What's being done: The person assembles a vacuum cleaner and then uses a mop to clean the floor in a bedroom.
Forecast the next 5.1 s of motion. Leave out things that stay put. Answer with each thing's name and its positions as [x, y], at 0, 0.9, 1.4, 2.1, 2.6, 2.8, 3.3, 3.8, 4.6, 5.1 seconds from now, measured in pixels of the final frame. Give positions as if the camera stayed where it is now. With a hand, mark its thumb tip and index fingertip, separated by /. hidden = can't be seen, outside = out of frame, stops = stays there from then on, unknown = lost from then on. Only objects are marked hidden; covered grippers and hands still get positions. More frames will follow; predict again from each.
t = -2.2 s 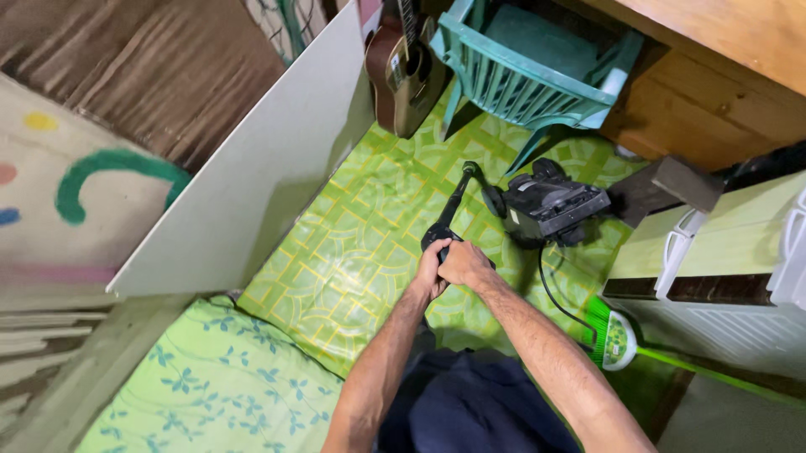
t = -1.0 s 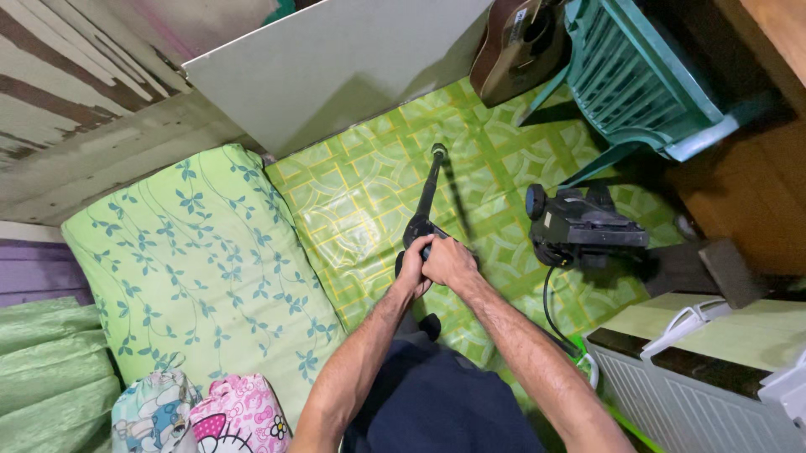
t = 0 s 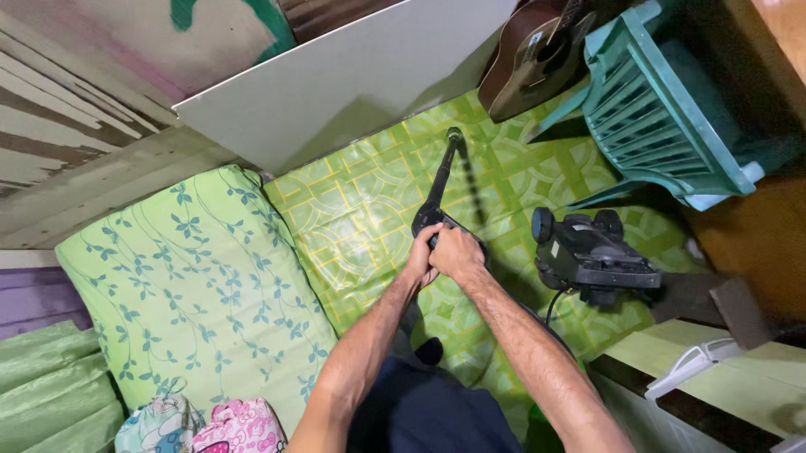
black vacuum wand with handle and hose: [436, 195] [437, 177] [460, 211] [521, 265] [543, 251] [553, 233] [582, 190] [600, 163] [604, 186] [591, 212]
left hand: [439, 226]/[449, 230] [441, 202]/[454, 211] [461, 240]/[472, 245] [518, 293]/[528, 301] [538, 279]/[548, 287] [546, 262]/[555, 268] [574, 218]/[583, 226] [597, 184]/[603, 193] [593, 211]/[599, 219] [578, 235]/[582, 244]
right hand: [440, 252]/[446, 238] [438, 232]/[445, 222] [458, 269]/[468, 253] [515, 324]/[519, 310] [537, 308]/[542, 295] [545, 289]/[551, 275] [573, 241]/[580, 228] [596, 202]/[601, 195] [589, 227]/[595, 221] [570, 254]/[576, 250]

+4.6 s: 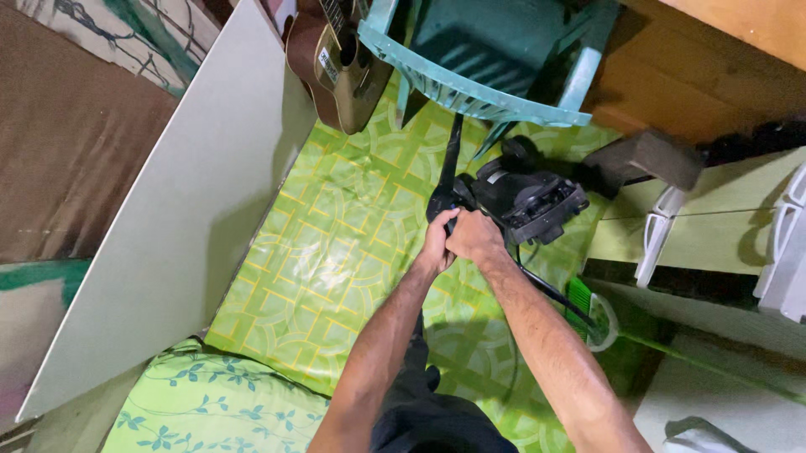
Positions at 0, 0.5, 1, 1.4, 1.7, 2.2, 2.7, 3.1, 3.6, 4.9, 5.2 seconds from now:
black vacuum wand with handle and hose: [446, 184] [451, 215] [452, 257] [451, 300] [428, 333] [364, 368] [328, 343] [300, 315] [247, 274] [225, 389] [260, 399]
left hand: [454, 210]/[465, 211] [456, 240]/[466, 244] [463, 280]/[471, 281] [464, 324]/[470, 321] [445, 355]/[453, 351] [393, 392]/[384, 373] [355, 365]/[359, 352] [325, 339]/[324, 323] [270, 292]/[281, 286] [249, 405]/[244, 387] [289, 414]/[274, 394]
right hand: [455, 234]/[460, 220] [456, 269]/[462, 256] [463, 313]/[468, 297] [469, 359]/[473, 339] [451, 396]/[454, 375] [396, 425]/[402, 407] [359, 400]/[363, 379] [329, 371]/[337, 354] [273, 325]/[285, 307] [258, 427]/[275, 402] [298, 432]/[310, 412]

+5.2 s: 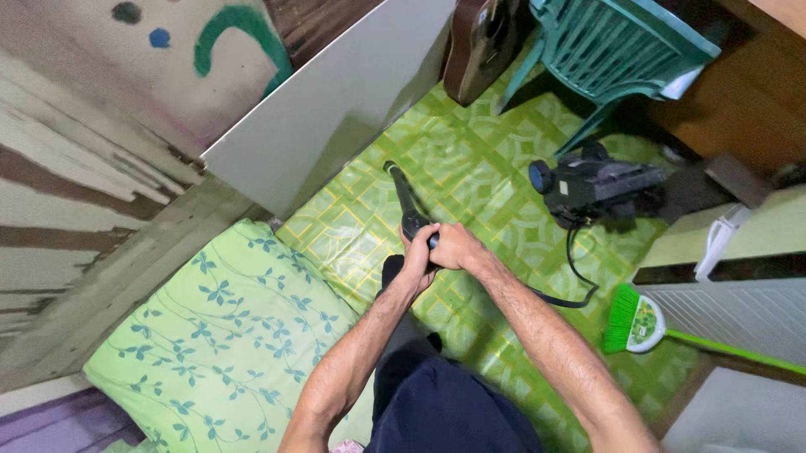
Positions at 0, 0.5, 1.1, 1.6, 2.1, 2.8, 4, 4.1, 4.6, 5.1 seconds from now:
black vacuum wand with handle and hose: [409, 213] [512, 241] [598, 249] [645, 187] [683, 156] [729, 137] [696, 75] [693, 73] [663, 97] [606, 145]
left hand: [436, 226]/[416, 218] [537, 260]/[511, 242] [637, 275]/[588, 245] [692, 208]/[670, 199] [725, 176]/[706, 171] [786, 156]/[760, 154] [756, 69]/[732, 75] [757, 65]/[733, 69] [733, 81]/[706, 89] [666, 131]/[644, 132]
right hand: [432, 250]/[440, 244] [528, 285]/[530, 277] [618, 299]/[622, 293] [668, 229]/[675, 226] [712, 195]/[713, 193] [757, 184]/[752, 178] [749, 95]/[740, 90] [750, 92]/[738, 85] [731, 102]/[707, 93] [672, 144]/[643, 138]

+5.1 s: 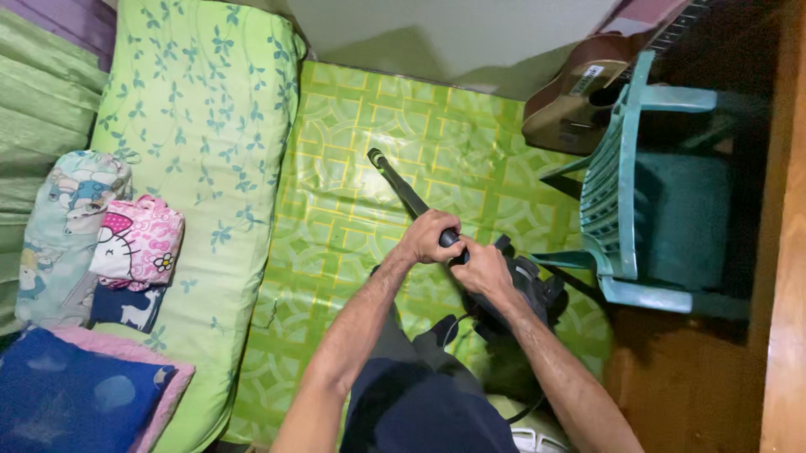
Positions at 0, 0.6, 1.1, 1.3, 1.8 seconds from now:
black vacuum wand with handle and hose: [418, 205] [325, 159] [306, 122] [314, 117] [355, 124]
left hand: [460, 247]/[454, 233] [363, 195]/[358, 184] [349, 152]/[342, 146] [350, 145]/[343, 139] [396, 154]/[385, 146]
right hand: [456, 263]/[455, 239] [358, 210]/[361, 189] [345, 171]/[352, 155] [348, 163]/[355, 147] [394, 178]/[404, 164]

